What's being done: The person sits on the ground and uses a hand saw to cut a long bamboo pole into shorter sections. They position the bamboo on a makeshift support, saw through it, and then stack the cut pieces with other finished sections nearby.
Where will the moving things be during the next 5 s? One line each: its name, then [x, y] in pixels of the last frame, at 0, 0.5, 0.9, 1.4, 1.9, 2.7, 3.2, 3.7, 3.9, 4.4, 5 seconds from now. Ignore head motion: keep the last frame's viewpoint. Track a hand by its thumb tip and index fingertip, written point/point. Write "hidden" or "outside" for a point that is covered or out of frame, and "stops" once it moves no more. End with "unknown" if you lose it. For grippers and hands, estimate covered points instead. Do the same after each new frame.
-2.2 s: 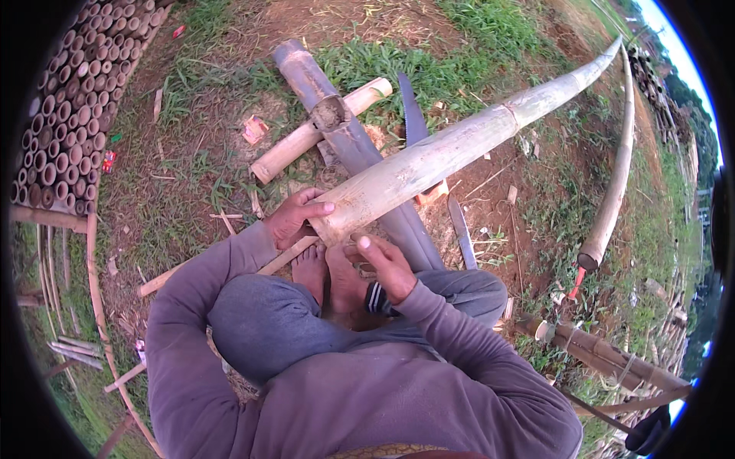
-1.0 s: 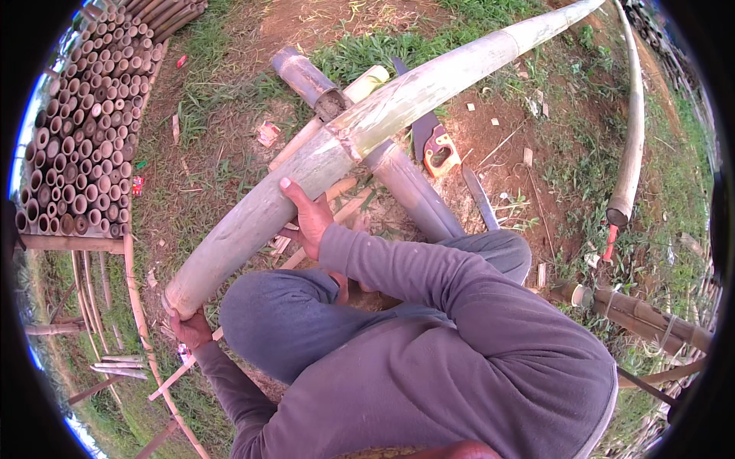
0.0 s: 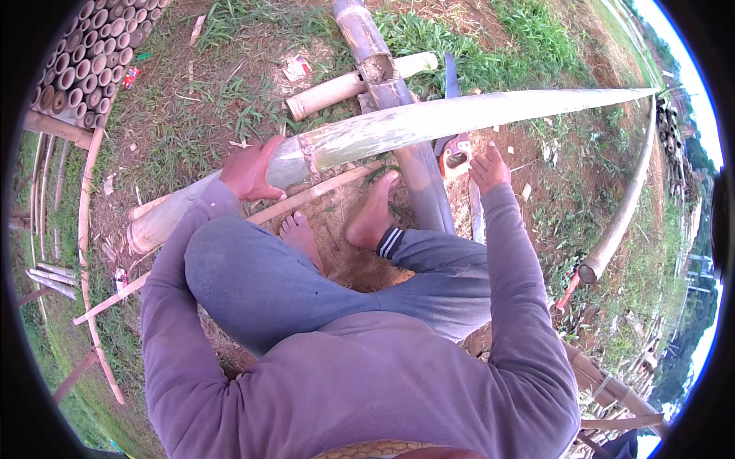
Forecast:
long green bamboo pole: [419, 123] [372, 159] [377, 109] [316, 118] [280, 138] [336, 74] [273, 96] stops
long thin bamboo strip: [264, 215] [264, 215] [264, 215] [264, 215] [264, 215] [264, 215] [264, 215] [185, 249] [157, 259] [134, 218] [121, 204]
left hand: [278, 194]/[280, 136] [264, 201]/[270, 147] [127, 240]/[115, 202] [189, 231]/[185, 229] [193, 157]/[207, 157] [123, 176]/[106, 183] [258, 204]/[248, 183] [260, 222]/[255, 208] [227, 228]/[220, 213] [221, 193]/[210, 176] [195, 180]/[187, 159]
right hand: [492, 143]/[486, 151] [503, 100]/[492, 107] [364, 104]/[347, 111] [385, 140]/[382, 141] [488, 74]/[473, 84] [288, 98]/[289, 107] [371, 218]/[372, 207] [360, 199]/[354, 166] [345, 185]/[337, 151] [346, 156]/[343, 133] [309, 144]/[308, 126]

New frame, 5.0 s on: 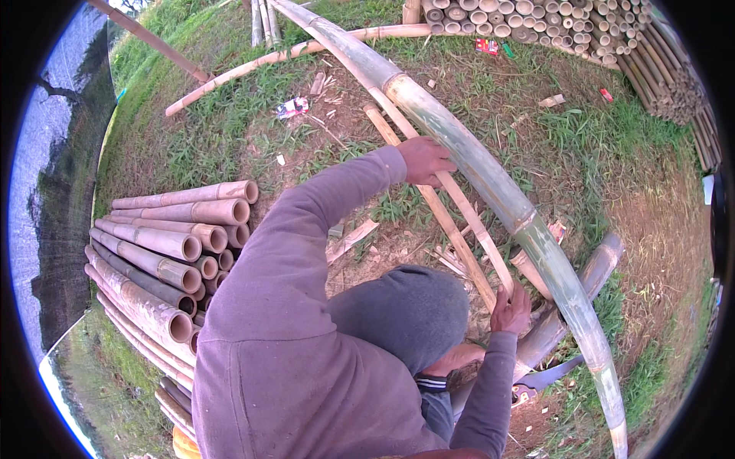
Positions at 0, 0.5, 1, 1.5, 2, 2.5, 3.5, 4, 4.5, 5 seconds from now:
long green bamboo pole: [531, 233] [531, 233] [531, 233] [531, 233] [531, 233] [531, 233] [531, 233] [531, 233] [531, 233] [544, 252]
hand saw with orange handle: [542, 379] [542, 379] [542, 379] [542, 379] [534, 380] [535, 417] [533, 326] [521, 332] [562, 294] [559, 296]
long thin bamboo strip: [396, 117] [418, 125] [476, 139] [491, 166] [494, 166] [491, 165] [485, 165] [490, 171] [448, 194] [434, 233]
left hand: [437, 185]/[453, 170] [443, 178]/[461, 161] [493, 184]/[502, 171] [486, 178]/[496, 166] [486, 174]/[494, 161] [490, 178]/[495, 164] [494, 181]/[498, 167] [495, 182]/[499, 168] [443, 203]/[455, 190] [464, 178]/[497, 146]
right hand: [501, 289]/[516, 280] [512, 279]/[529, 269] [548, 265]/[567, 259] [488, 405]/[497, 405] [497, 387]/[488, 398] [502, 443]/[506, 440] [478, 353]/[481, 355] [458, 366]/[462, 366] [523, 323]/[528, 323] [523, 328]/[542, 325]

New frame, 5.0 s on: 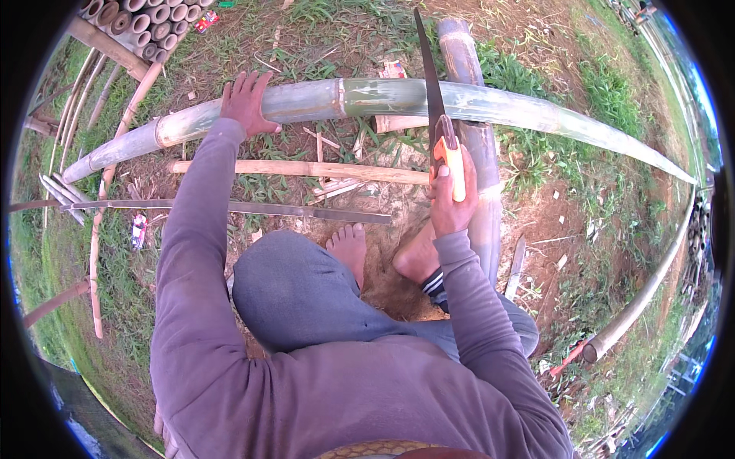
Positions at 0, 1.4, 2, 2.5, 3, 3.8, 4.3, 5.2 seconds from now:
long green bamboo pole: [396, 96] [436, 97] [441, 100] [412, 105] [410, 103] [464, 124] [472, 132] [468, 171]
hand saw with orange handle: [438, 112] [442, 165] [474, 152] [549, 241] [535, 224] [521, 227] stops
left hand: [274, 125]/[269, 75] [272, 128]/[268, 85] [272, 125]/[266, 86] [266, 136]/[265, 93] [265, 143]/[262, 99] [263, 169]/[260, 127] [266, 174]/[265, 133] [358, 188]/[346, 160]
right hand: [443, 169]/[459, 149] [436, 229]/[463, 203] [460, 236]/[494, 212] [533, 279]/[547, 273] [506, 252]/[531, 246] [431, 177]/[443, 173] [429, 129]/[422, 137] [514, 166]/[509, 171]

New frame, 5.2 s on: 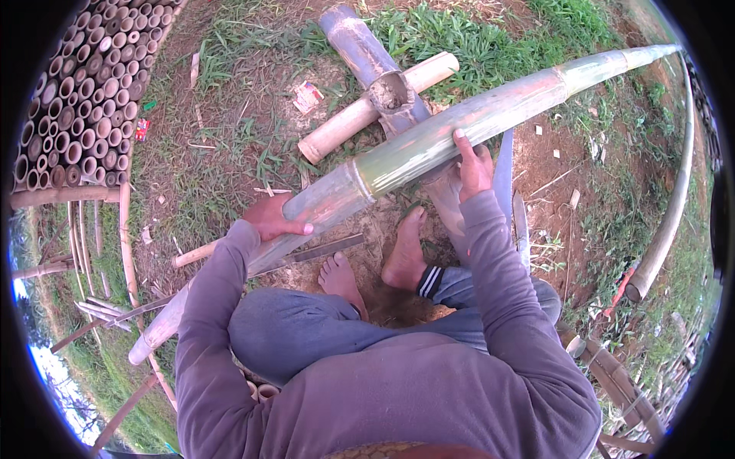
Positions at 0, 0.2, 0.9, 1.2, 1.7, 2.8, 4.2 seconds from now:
long green bamboo pole: [431, 143] [412, 141] [388, 110] [391, 108] [382, 126] [373, 138] [369, 141]
hand saw with orange handle: [504, 178] [504, 178] [498, 180] [500, 182] [515, 188] [426, 172] [409, 137]
left hand: [308, 230]/[297, 203] [303, 217]/[288, 187] [294, 190]/[279, 149] [298, 192]/[280, 144] [283, 219]/[264, 175] [283, 219]/[260, 185] [312, 209]/[293, 160]
right hand: [456, 129]/[461, 131] [448, 103]/[467, 115] [470, 223]/[496, 211] [467, 240]/[488, 226] [507, 242]/[512, 240] [463, 239]/[471, 213] [449, 201]/[456, 178]

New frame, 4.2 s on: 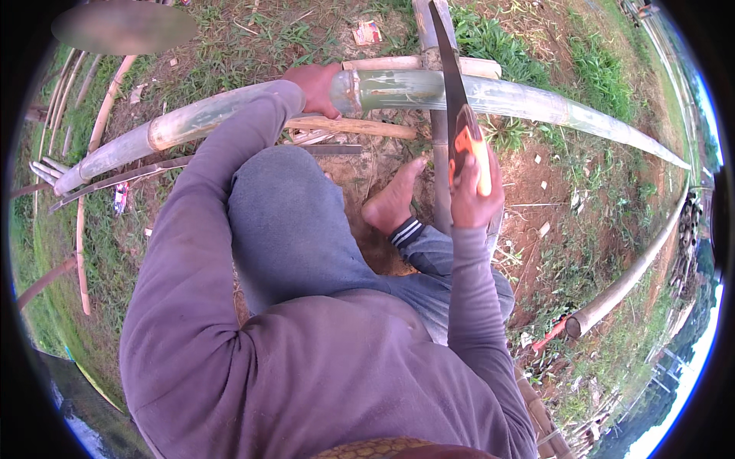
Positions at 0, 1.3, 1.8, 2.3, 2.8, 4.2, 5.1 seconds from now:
hand saw with orange handle: [456, 98] [459, 118] [459, 104] [459, 83] [460, 81] [460, 197] [458, 126]
right hand: [469, 158]/[478, 146] [469, 186]/[479, 172] [471, 164]/[481, 150] [471, 131]/[479, 120] [473, 130]/[479, 121] [467, 271]/[475, 249] [470, 184]/[478, 172]

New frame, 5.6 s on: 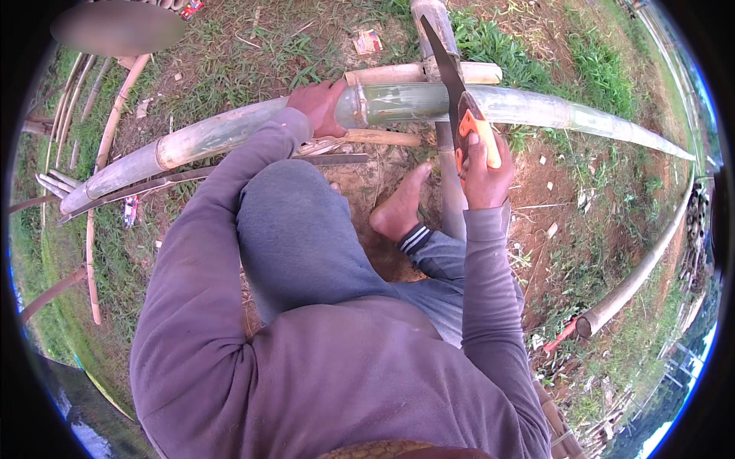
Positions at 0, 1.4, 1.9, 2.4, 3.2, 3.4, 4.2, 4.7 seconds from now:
hand saw with orange handle: [457, 94] [471, 172] [473, 198] [473, 203] [454, 101] [465, 199] [460, 122] [459, 136]
right hand: [474, 136]/[479, 128] [484, 239]/[494, 223] [487, 268]/[497, 247] [484, 272]/[489, 260] [465, 161]/[469, 162] [476, 264]/[476, 260] [471, 163]/[471, 170] [471, 186]/[473, 191]

